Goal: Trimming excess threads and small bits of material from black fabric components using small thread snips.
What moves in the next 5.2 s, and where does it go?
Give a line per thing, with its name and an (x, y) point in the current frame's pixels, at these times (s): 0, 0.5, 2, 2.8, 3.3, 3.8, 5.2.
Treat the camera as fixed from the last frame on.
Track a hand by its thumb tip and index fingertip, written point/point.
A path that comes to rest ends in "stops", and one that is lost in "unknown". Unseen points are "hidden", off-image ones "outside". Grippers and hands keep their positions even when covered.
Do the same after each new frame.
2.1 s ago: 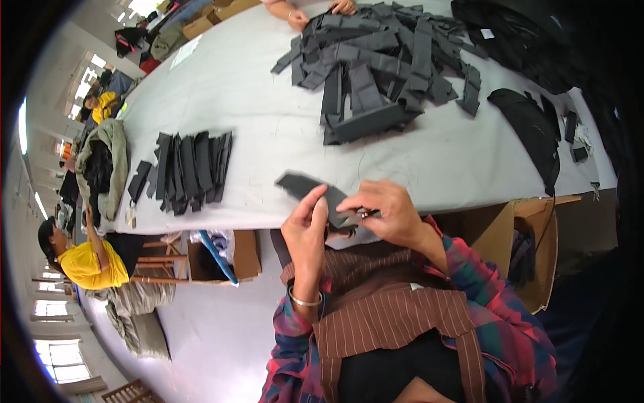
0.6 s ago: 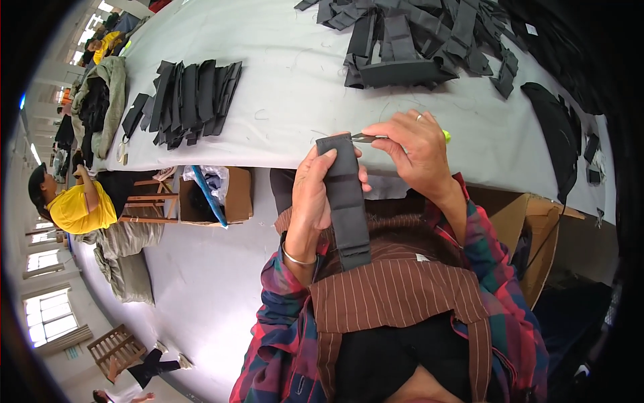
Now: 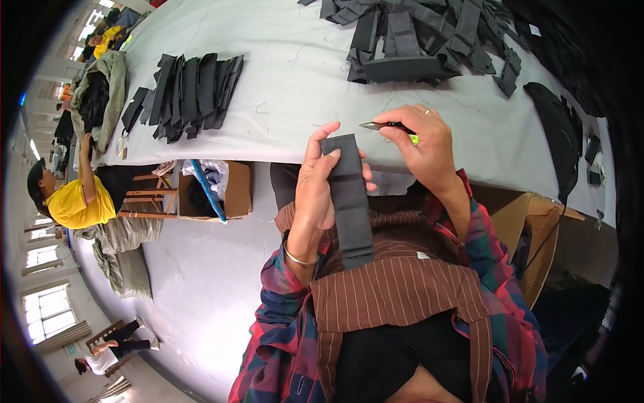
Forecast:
black fabric strap piece: (349, 199) (357, 198) (352, 200) (353, 202) (354, 204) (373, 190) (348, 137)
thread snips with neon yellow ribbon: (387, 126) (379, 134) (357, 179) (360, 180) (368, 172) (401, 128) (388, 171)
left hand: (335, 151)/(339, 126) (330, 145)/(360, 149) (322, 144)/(341, 145) (332, 148)/(339, 143) (333, 149)/(340, 148) (362, 178)/(366, 162) (318, 132)/(322, 116)
right hand: (380, 134)/(381, 123) (363, 140)/(364, 134) (353, 186)/(357, 175) (355, 186)/(359, 177) (359, 180)/(361, 170) (381, 139)/(383, 136) (384, 174)/(368, 151)

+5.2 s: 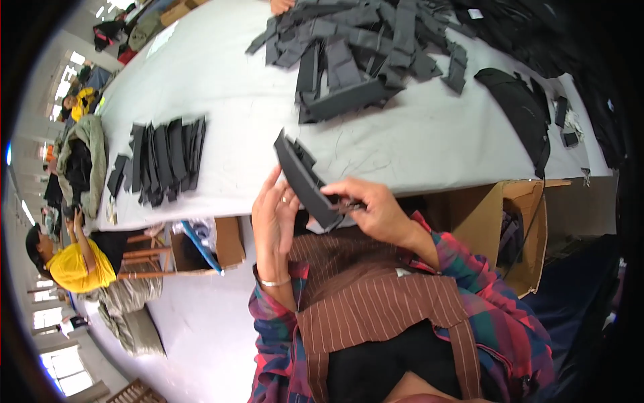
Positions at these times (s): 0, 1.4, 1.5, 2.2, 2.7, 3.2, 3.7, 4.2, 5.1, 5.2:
black fabric strap piece: (307, 181) (303, 187) (303, 186) (300, 194) (292, 169) (285, 174) (284, 177) (290, 177) (309, 184) (314, 187)
thread snips with neon yellow ribbon: (349, 206) (348, 204) (349, 203) (346, 203) (364, 176) (351, 174) (341, 176) (324, 181) (343, 166) (338, 164)
left hand: (279, 183)/(282, 166) (282, 187)/(287, 177) (283, 188)/(288, 176) (274, 184)/(283, 180) (267, 179)/(273, 166) (293, 189)/(276, 168) (305, 195)/(282, 171) (312, 197)/(289, 175) (301, 186)/(295, 177) (304, 190)/(299, 180)
right hand: (347, 208)/(326, 191) (351, 208)/(342, 201) (351, 208)/(343, 200) (348, 208)/(341, 204) (364, 181)/(357, 173) (352, 180)/(345, 166) (339, 181)/(339, 172) (325, 184)/(327, 177) (347, 171)/(340, 158) (343, 171)/(336, 156)

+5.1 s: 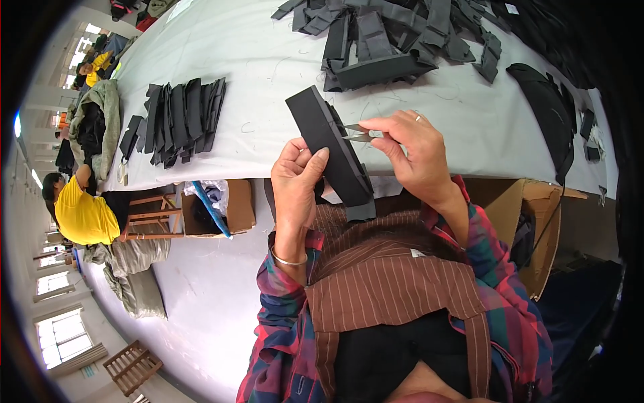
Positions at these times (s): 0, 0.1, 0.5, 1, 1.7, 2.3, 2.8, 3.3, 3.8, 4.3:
black fabric strap piece: (332, 149) (337, 152) (345, 161) (349, 163) (349, 184) (337, 159) (340, 159) (339, 157) (343, 161) (343, 161)
thread snips with neon yellow ribbon: (370, 134) (365, 131) (367, 130) (360, 136) (375, 139) (371, 152) (359, 170) (359, 169) (358, 149) (372, 141)
left hand: (324, 150)/(318, 141) (327, 155)/(322, 144) (333, 156)/(329, 146) (342, 157)/(320, 131) (342, 164)/(339, 135) (328, 149)/(320, 129) (332, 152)/(323, 129) (332, 151)/(324, 129) (338, 158)/(326, 130) (338, 161)/(336, 139)
right hand: (374, 140)/(369, 124) (369, 139)/(364, 123) (374, 132)/(368, 120) (359, 141)/(360, 132) (360, 145)/(360, 135) (364, 163)/(358, 146) (357, 177)/(363, 166) (352, 177)/(359, 165) (355, 154)/(360, 145) (362, 146)/(367, 138)

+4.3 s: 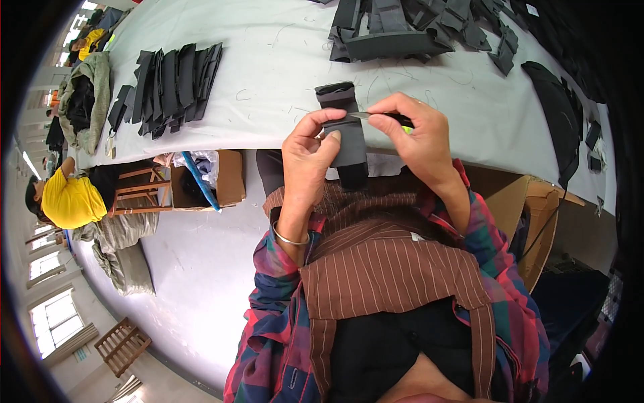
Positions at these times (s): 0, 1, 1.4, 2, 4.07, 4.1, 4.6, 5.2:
thread snips with neon yellow ribbon: (380, 117) (392, 124) (383, 129) (386, 121) (417, 99) (416, 103) (388, 119) (381, 120)
left hand: (341, 135)/(340, 111) (350, 138)/(338, 106) (354, 144)/(344, 108) (358, 149)/(350, 114) (322, 119)/(328, 126) (313, 116)/(325, 126) (311, 118)/(327, 130) (319, 126)/(331, 127)
right hand: (369, 121)/(375, 113) (380, 127)/(386, 120) (377, 135)/(382, 124) (376, 132)/(382, 121) (401, 111)/(405, 97) (405, 110)/(409, 95) (379, 127)/(378, 106) (376, 128)/(376, 109)

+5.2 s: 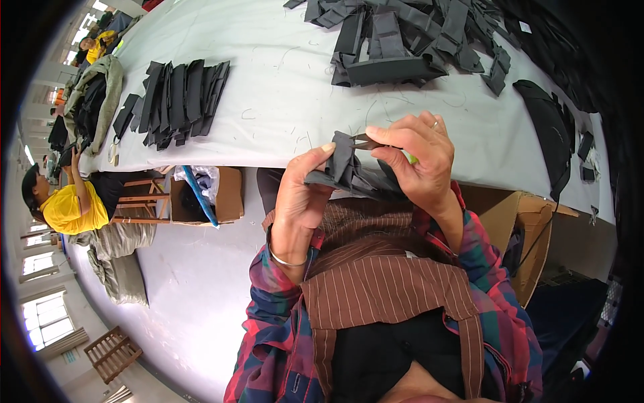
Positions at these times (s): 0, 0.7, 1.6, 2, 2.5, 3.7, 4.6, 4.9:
black fabric strap piece: (347, 166) (321, 142) (321, 128) (340, 142) (333, 135) (344, 139) (363, 121) (359, 137)
thread snips with neon yellow ribbon: (378, 142) (383, 154) (384, 144) (369, 171) (379, 152) (375, 141) (389, 125) (374, 128)
left hand: (321, 147)/(332, 148) (302, 134)/(309, 127) (328, 159)/(314, 159) (334, 149)/(322, 140) (338, 151)/(333, 140) (349, 161)/(345, 150) (367, 174)/(368, 154) (351, 139)/(332, 112)
right hand: (374, 149)/(374, 132) (372, 163)/(369, 145) (361, 154)/(362, 140) (361, 171)/(356, 163) (369, 159)/(368, 145) (367, 147)/(372, 139) (370, 137)/(374, 109) (367, 149)/(358, 123)

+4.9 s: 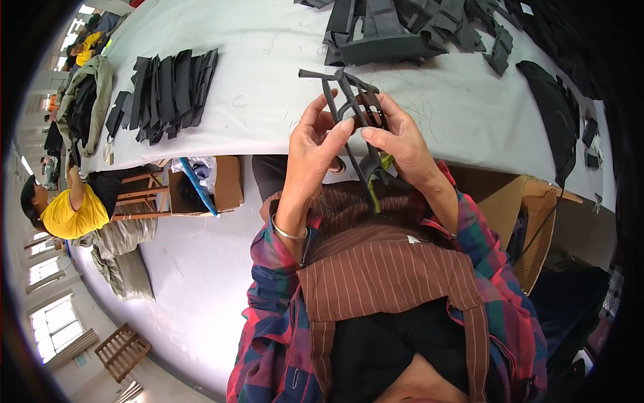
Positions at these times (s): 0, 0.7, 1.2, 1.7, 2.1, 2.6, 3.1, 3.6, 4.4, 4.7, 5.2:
black fabric strap piece: (354, 119) (346, 118) (344, 117) (343, 117) (344, 116) (343, 116) (342, 123) (335, 123) (169, 94) (152, 90) (162, 77)
thread snips with neon yellow ribbon: (370, 109) (419, 121) (380, 132) (379, 132) (373, 134) (370, 128) (358, 136) (357, 140) (399, 107) (404, 100) (429, 91)
left hand: (346, 120)/(326, 93) (344, 113)/(337, 98) (339, 111)/(334, 98) (341, 112)/(336, 97) (340, 113)/(336, 98) (335, 118)/(330, 100) (328, 130)/(325, 104) (327, 129)/(324, 105) (172, 106)/(160, 85) (161, 96)/(140, 94) (378, 55)/(384, 25)
right hand: (364, 131)/(353, 103) (405, 123)/(406, 107) (378, 134)/(379, 129) (380, 135)/(382, 130) (380, 135)/(375, 130) (372, 133)/(374, 127) (353, 139)/(353, 134) (359, 139)/(354, 136) (389, 115)/(375, 113) (394, 104)/(381, 101) (412, 90)/(403, 84)

